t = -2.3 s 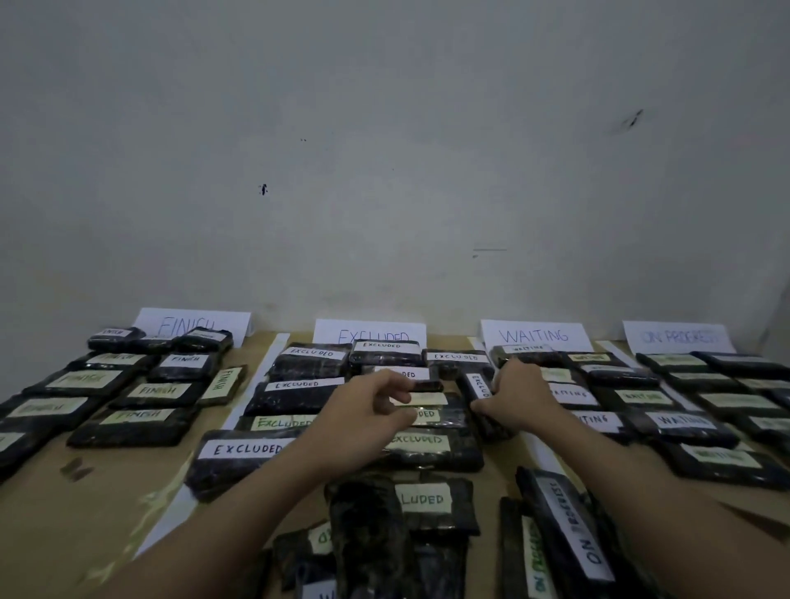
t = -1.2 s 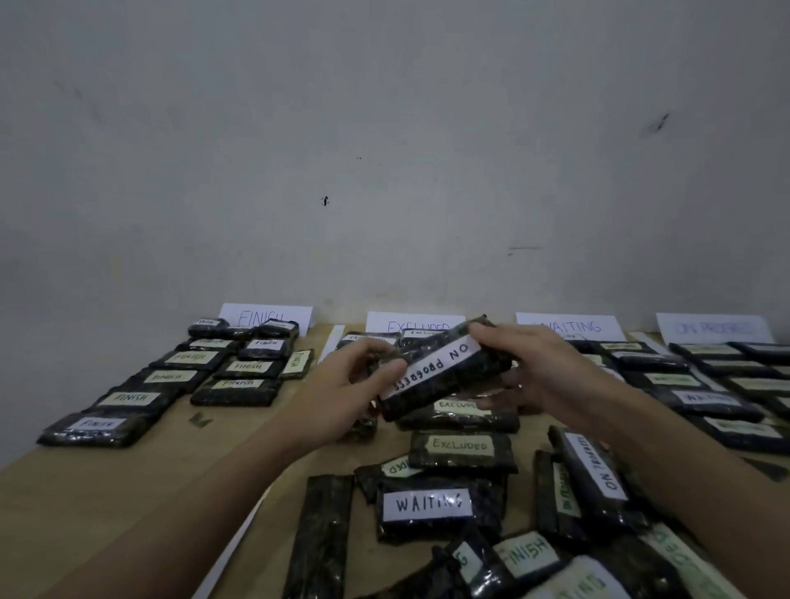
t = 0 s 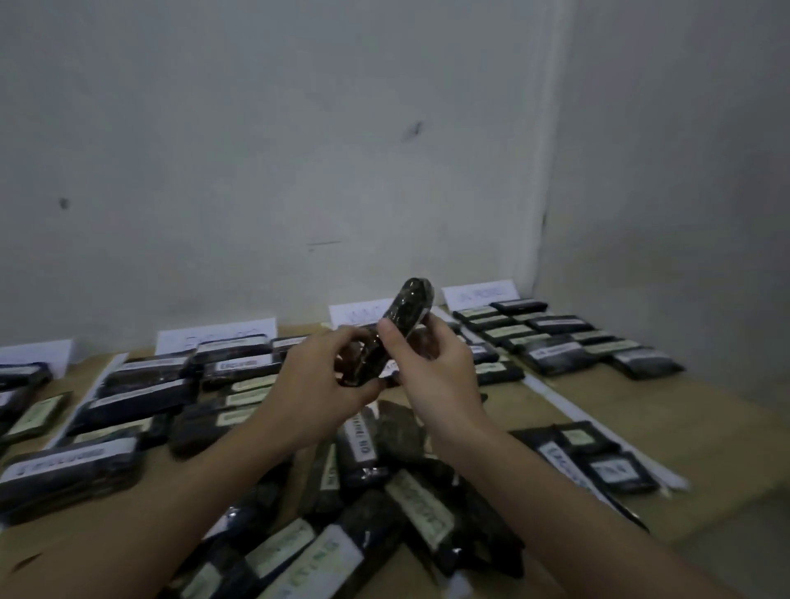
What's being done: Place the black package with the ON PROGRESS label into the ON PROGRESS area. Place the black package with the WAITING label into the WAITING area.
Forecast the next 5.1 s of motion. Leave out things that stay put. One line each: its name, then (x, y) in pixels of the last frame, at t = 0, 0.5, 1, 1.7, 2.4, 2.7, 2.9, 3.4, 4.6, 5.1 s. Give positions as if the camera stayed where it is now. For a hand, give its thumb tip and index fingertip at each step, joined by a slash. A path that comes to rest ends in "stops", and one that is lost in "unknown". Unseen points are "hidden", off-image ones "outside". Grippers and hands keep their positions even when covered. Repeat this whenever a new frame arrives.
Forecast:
glossy black package with white ON PROGRESS label: (389, 331) (563, 324) (574, 377) (586, 374) (599, 371) stops
black package with green WAITING label: (568, 440) (568, 440) (568, 440) (557, 396) (468, 322) (437, 349) (419, 365) (414, 392) hidden hidden
small black package with green ON PROGRESS label: (399, 432) (399, 432) (399, 432) (399, 432) (399, 432) (399, 432) (399, 432) (399, 432) (332, 369) (394, 435)
left hand: (393, 381)/(383, 335) (567, 385)/(546, 349) (571, 389)/(554, 357) (525, 371)/(516, 344) (441, 320)/(448, 327) (418, 339)/(426, 349) (389, 340)/(386, 341) (355, 352)/(359, 347) (281, 366)/(302, 357) (365, 420)/(384, 410)
right hand: (381, 320)/(388, 314) (569, 350)/(566, 304) (595, 389)/(559, 351) (566, 404)/(558, 384) (486, 342)/(494, 278) (445, 364)/(424, 320) (427, 378)/(407, 348) (421, 399)/(398, 380) (386, 407)/(372, 368) (407, 478)/(393, 413)

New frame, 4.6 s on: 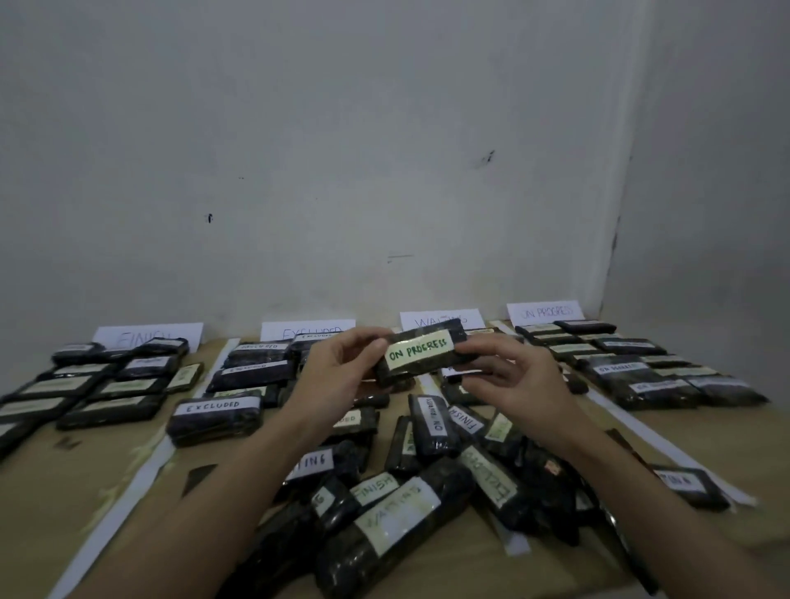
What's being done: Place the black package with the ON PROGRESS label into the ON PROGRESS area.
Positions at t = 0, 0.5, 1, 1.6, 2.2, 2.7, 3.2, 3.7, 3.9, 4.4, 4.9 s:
small black package with green ON PROGRESS label: (420, 351) (464, 409) (617, 396) (731, 427) (735, 421) (766, 420) stops
thick black package with white ON PROGRESS label: (432, 422) (432, 422) (432, 422) (432, 422) (432, 422) (432, 422) (438, 423) (456, 359) (500, 364) (669, 377) (694, 409)
left hand: (382, 344)/(398, 339) (446, 392)/(462, 385) (610, 382)/(612, 369) (735, 423)/(724, 413) (671, 380)/(674, 375) (451, 376)/(454, 371) (436, 407)/(425, 413) (433, 360)/(432, 349) (484, 360)/(481, 348) (617, 377)/(610, 360) (652, 406)/(646, 392)
right hand: (462, 385)/(453, 351) (476, 445)/(467, 390) (644, 424)/(622, 374) (758, 428)/(725, 396) (750, 412)/(736, 405) (502, 388)/(478, 382) (457, 421)/(416, 400) (468, 386)/(471, 338) (496, 390)/(501, 343) (661, 402)/(652, 351) (709, 426)/(674, 379)

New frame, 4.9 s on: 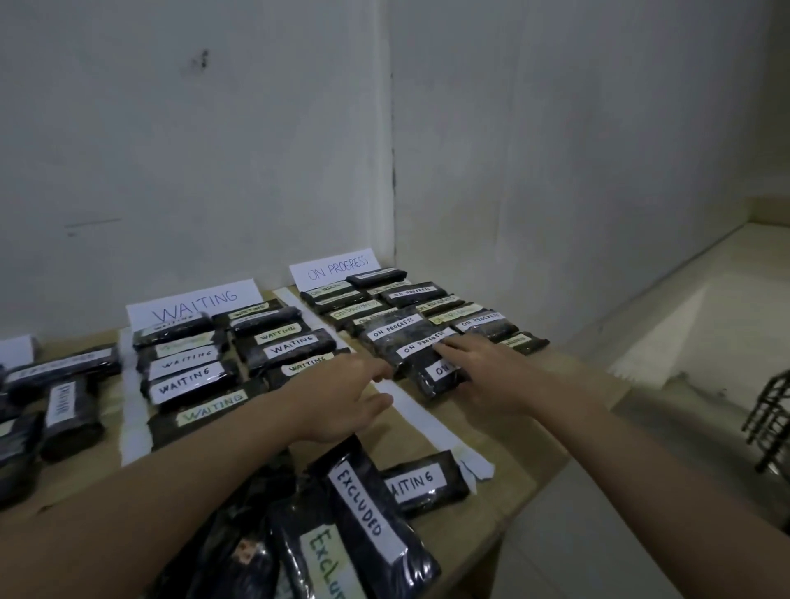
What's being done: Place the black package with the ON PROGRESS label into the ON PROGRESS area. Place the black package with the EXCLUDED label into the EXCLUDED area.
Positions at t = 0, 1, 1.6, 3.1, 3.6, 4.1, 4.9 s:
long black package with white EXCLUDED label: (368, 513) (373, 434) outside outside outside stops
left hand: (398, 387)/(398, 364) (312, 395)/(311, 371) outside outside unknown
right hand: (463, 381)/(433, 335) (323, 386)/(304, 363) outside outside unknown

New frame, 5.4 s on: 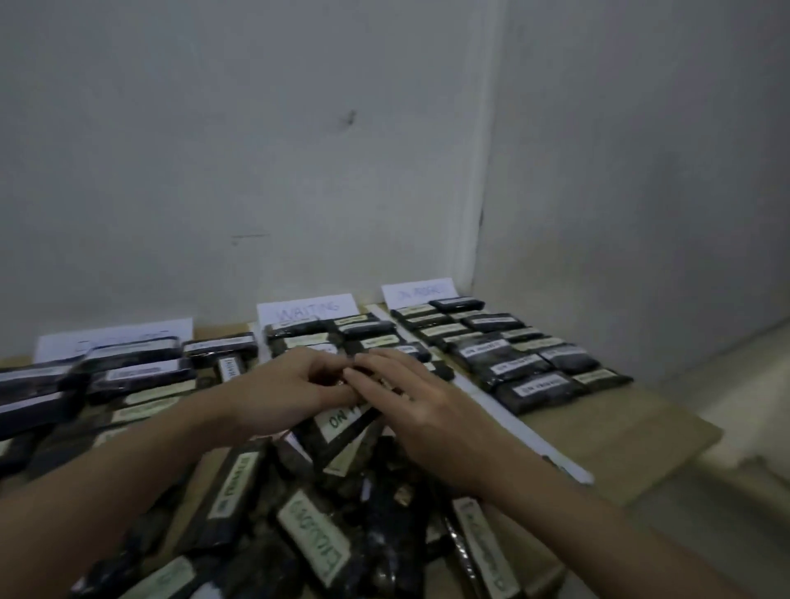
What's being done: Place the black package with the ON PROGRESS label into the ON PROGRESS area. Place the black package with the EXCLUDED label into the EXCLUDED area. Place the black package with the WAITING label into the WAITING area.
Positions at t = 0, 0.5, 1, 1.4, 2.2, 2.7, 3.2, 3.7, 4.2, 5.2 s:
flat black package with green ON PROGRESS label: (338, 424) (570, 417) (561, 425) hidden hidden hidden hidden hidden hidden hidden
black package with green EXCLUDED label: (136, 481) (136, 481) (136, 481) (136, 481) (126, 487) (136, 477) (135, 473) (134, 469) stops
small black package with green EXCLUDED label: (6, 559) (6, 559) (6, 559) (6, 559) (6, 559) (6, 559) (10, 554) outside outside outside
black package with white WAITING label: outside outside outside outside outside outside outside outside outside (6, 524)
left hand: (370, 392)/(390, 379) (515, 426)/(511, 395) (455, 410)/(457, 385) (137, 437)/(160, 408) outside outside/(8, 480) outside outside outside outside
right hand: (396, 396)/(355, 363) (597, 409)/(555, 384) (565, 422)/(539, 392) (286, 440)/(257, 426) (142, 511)/(113, 461) (150, 496)/(122, 462) (59, 513)/(15, 504) outside outside outside

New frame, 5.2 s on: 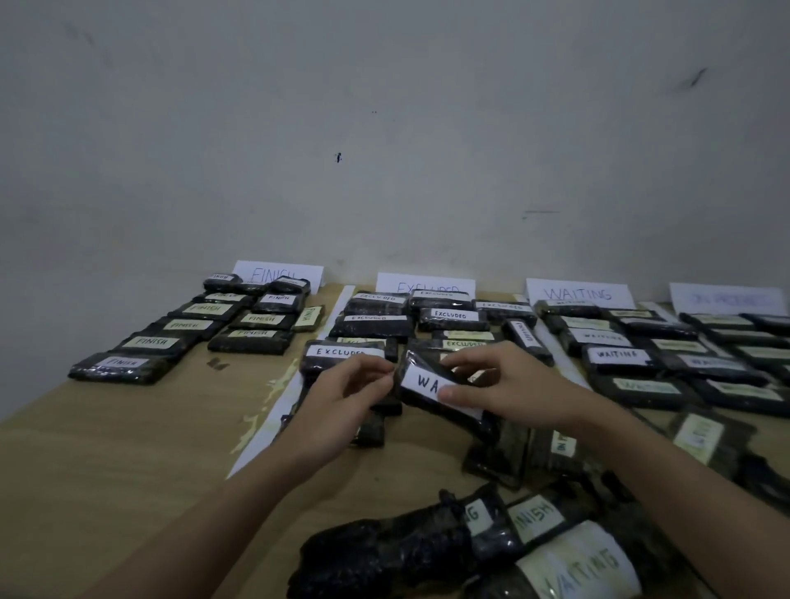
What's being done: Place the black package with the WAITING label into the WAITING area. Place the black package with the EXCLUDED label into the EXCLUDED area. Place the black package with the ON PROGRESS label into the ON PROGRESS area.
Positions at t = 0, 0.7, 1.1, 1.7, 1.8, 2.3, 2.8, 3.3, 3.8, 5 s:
black package with white WAITING label: (442, 393) (633, 355) outside outside stops
flat black package with green EXCLUDED label: (497, 451) (497, 451) (497, 451) (497, 451) (497, 451) (492, 373) (495, 348) (449, 329) (455, 417) (459, 416)
slim black package with green ON PROGRESS label: (559, 450) (559, 450) (559, 450) (559, 450) (559, 450) (559, 450) (559, 450) (559, 450) hidden (543, 361)
left hand: (388, 377)/(398, 370) (601, 354)/(601, 341) (701, 399)/(707, 368) (507, 398)/(520, 389) (524, 424)/(514, 392) (459, 344)/(480, 349) (473, 390)/(482, 357) (454, 344)/(450, 326) (394, 356)/(395, 346) (494, 353)/(504, 353)
right hand: (433, 391)/(430, 372) (628, 379)/(622, 317) outside (626, 375)/(585, 355) (576, 389)/(539, 370) (525, 387)/(495, 359) (532, 310)/(530, 307) (448, 333)/(474, 277) (475, 428)/(441, 386) (532, 392)/(527, 328)

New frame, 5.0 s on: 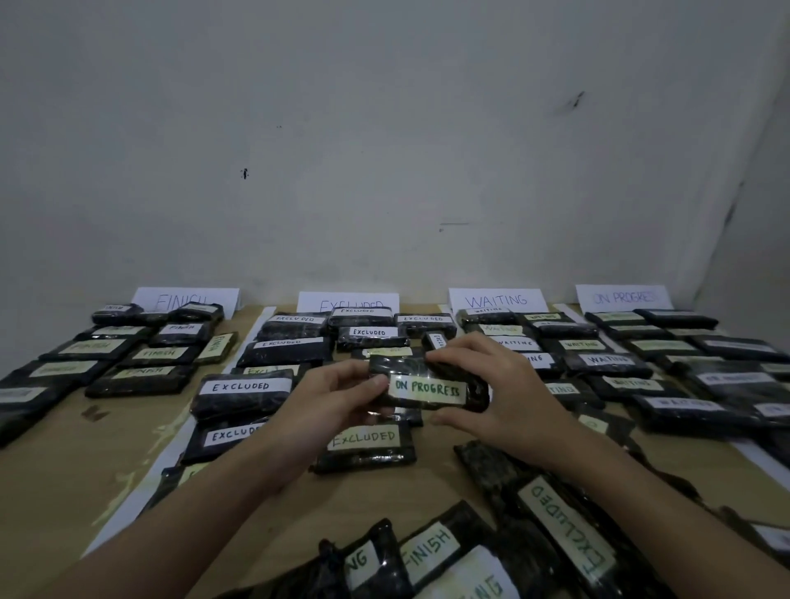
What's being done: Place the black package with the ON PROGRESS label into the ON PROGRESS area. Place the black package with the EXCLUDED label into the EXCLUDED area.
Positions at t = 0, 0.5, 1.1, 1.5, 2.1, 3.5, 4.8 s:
slim black package with green ON PROGRESS label: (428, 385) (619, 410) outside outside outside hidden hidden
long black package with large green EXCLUDED label: outside outside outside outside outside (215, 503) (176, 538)
crinkled black package with white ON PROGRESS label: outside outside outside outside outside outside (306, 389)
left hand: (387, 379)/(400, 377) (569, 392)/(578, 393) outside outside (733, 458)/(757, 450) (138, 454)/(177, 427) (252, 369)/(278, 395)
right hand: (426, 415)/(420, 348) (583, 430)/(581, 371) outside outside outside/(789, 570) (205, 538)/(210, 461) (356, 394)/(355, 386)

